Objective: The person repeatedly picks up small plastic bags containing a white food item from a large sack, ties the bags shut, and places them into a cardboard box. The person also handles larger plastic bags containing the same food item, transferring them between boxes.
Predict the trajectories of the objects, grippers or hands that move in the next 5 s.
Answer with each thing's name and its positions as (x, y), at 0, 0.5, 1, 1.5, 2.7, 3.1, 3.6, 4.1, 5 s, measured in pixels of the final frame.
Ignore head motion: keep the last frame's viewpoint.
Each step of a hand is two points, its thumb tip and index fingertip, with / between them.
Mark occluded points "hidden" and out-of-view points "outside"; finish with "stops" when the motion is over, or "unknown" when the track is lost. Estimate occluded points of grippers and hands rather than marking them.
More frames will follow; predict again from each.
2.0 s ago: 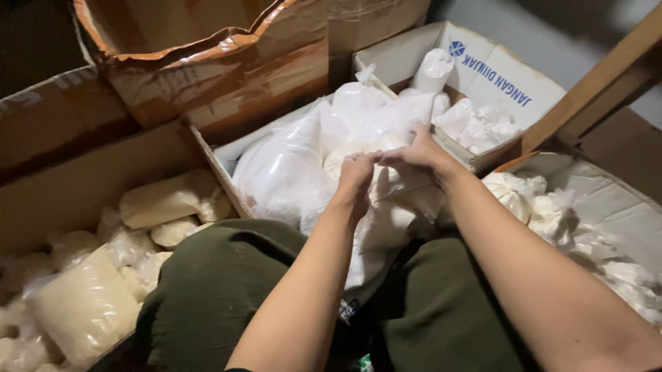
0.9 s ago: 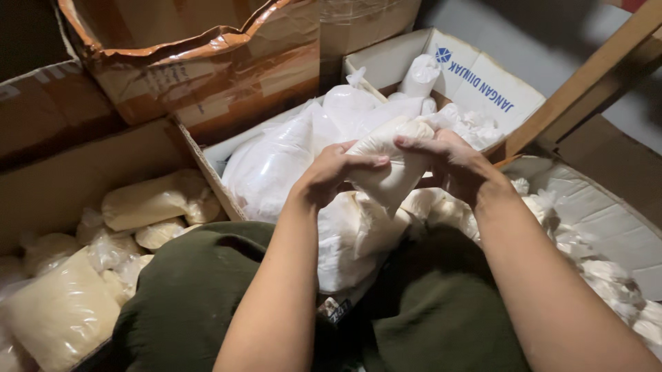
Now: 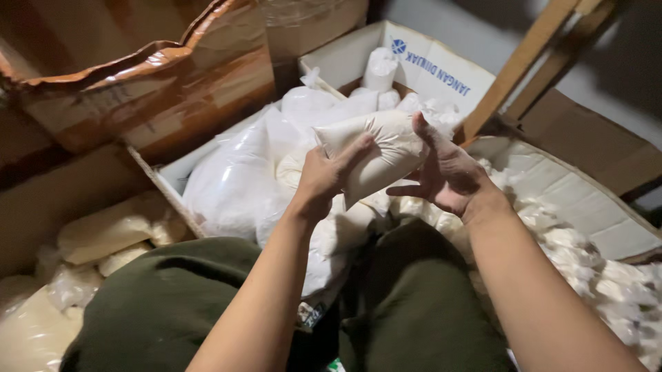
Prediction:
small knotted bag of cream-white powder: (374, 153) (480, 154) (566, 175) (575, 191) (530, 229) (524, 236) (533, 226) (524, 227) (510, 232)
left hand: (367, 141)/(369, 142) (454, 127)/(445, 163) (535, 141)/(539, 153) (546, 179)/(514, 173) (538, 265)/(524, 249) (534, 265)/(522, 252) (535, 262)/(524, 254) (527, 271)/(518, 262) (497, 274)/(488, 267)
right hand: (423, 116)/(390, 128) (540, 123)/(487, 132) (596, 159)/(589, 148) (575, 185)/(595, 163) (544, 222)/(521, 210) (535, 232)/(510, 218) (554, 195)/(548, 202) (536, 209)/(522, 211) (517, 217)/(514, 221)

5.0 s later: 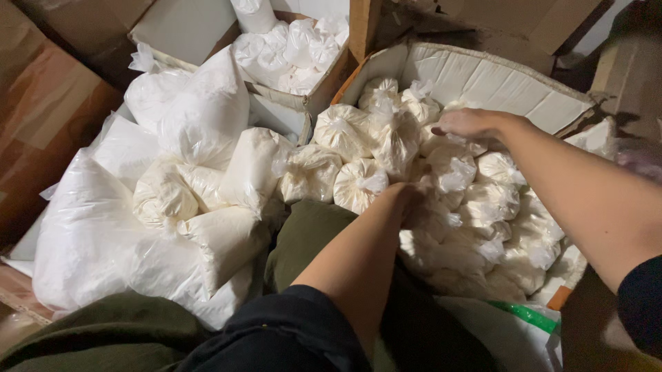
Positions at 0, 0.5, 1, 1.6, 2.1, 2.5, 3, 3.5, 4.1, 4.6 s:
small knotted bag of cream-white powder: (445, 143) (447, 141) (511, 147) (511, 147) (511, 147) (511, 147) hidden hidden hidden hidden
left hand: (432, 203)/(424, 197) (426, 205)/(419, 199) (447, 177)/(437, 169) (499, 117)/(480, 106) (485, 134)/(470, 132) (481, 139)/(466, 136) (491, 147)/(477, 140) (478, 188)/(463, 172) (451, 237)/(437, 224) (449, 235)/(434, 221)
right hand: (442, 129)/(442, 133) (446, 130)/(439, 130) (500, 118)/(505, 128) (523, 122)/(527, 135) (522, 147)/(519, 150) (531, 140)/(524, 142) (495, 141)/(485, 154) (531, 163)/(529, 158) (543, 246)/(550, 240) (492, 213)/(495, 200)

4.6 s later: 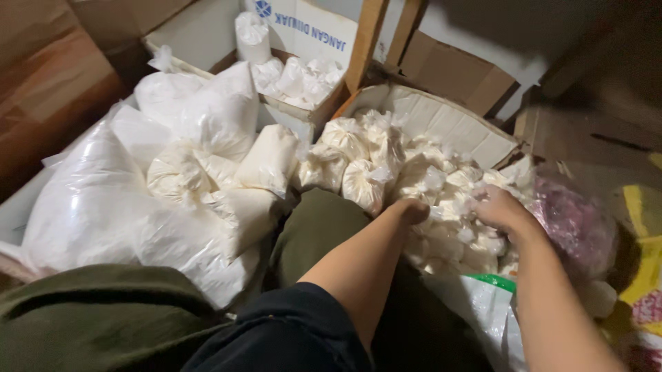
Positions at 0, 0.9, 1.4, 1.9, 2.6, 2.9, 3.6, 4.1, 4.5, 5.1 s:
small tied bag of cream-white powder: (269, 159) (269, 159) (269, 159) (269, 159) (280, 160) (283, 158) (237, 138) (234, 131) (325, 135) (474, 83)
crinkled knotted bag of cream powder: (321, 168) (340, 158) (337, 146) (362, 140) hidden hidden hidden hidden hidden hidden
left hand: (430, 231)/(416, 222) (332, 143)/(336, 141) (365, 136)/(366, 134) (376, 142)/(380, 121) (261, 143)/(263, 136) (277, 169)/(252, 152) (248, 155)/(234, 99) (237, 131)/(248, 108) (332, 147)/(333, 113) (478, 112)/(453, 70)
right hand: (466, 207)/(467, 199) (379, 152)/(386, 145) (384, 137)/(385, 133) (396, 181)/(405, 139) (307, 132)/(308, 114) (271, 126)/(278, 130) (225, 111)/(222, 69) (232, 62)/(228, 63) (314, 134)/(314, 103) (480, 98)/(462, 60)

